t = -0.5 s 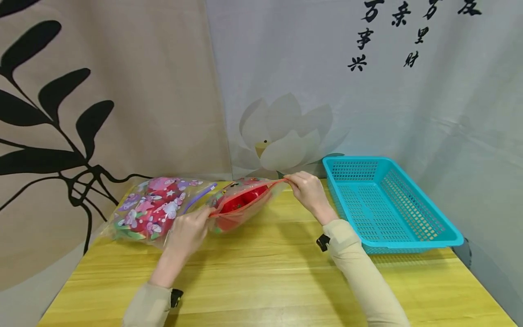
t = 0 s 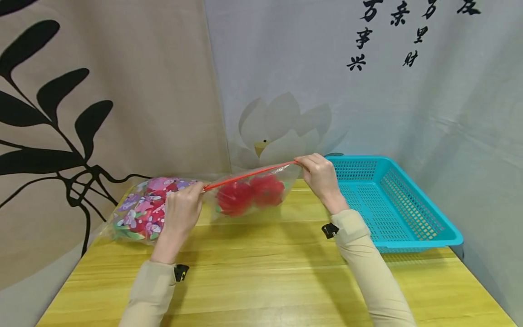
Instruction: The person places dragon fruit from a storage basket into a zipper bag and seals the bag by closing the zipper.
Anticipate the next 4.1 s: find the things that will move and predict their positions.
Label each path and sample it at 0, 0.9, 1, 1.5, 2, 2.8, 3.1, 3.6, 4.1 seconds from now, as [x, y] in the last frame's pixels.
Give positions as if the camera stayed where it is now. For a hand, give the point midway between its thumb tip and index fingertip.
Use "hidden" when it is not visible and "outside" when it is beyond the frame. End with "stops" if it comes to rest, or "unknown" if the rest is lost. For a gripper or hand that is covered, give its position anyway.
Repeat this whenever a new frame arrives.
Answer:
clear red-zipper bag containing dragon fruit: [250, 192] [256, 205] [256, 205] [257, 215] [266, 213] [263, 212] [258, 214] [257, 215] hidden
left hand: [200, 189] [212, 207] [213, 209] [218, 216] [221, 217] [218, 214] [215, 214] [212, 215] unknown
right hand: [291, 161] [295, 188] [295, 190] [259, 211] [223, 217] [235, 211] [250, 209] [279, 206] unknown

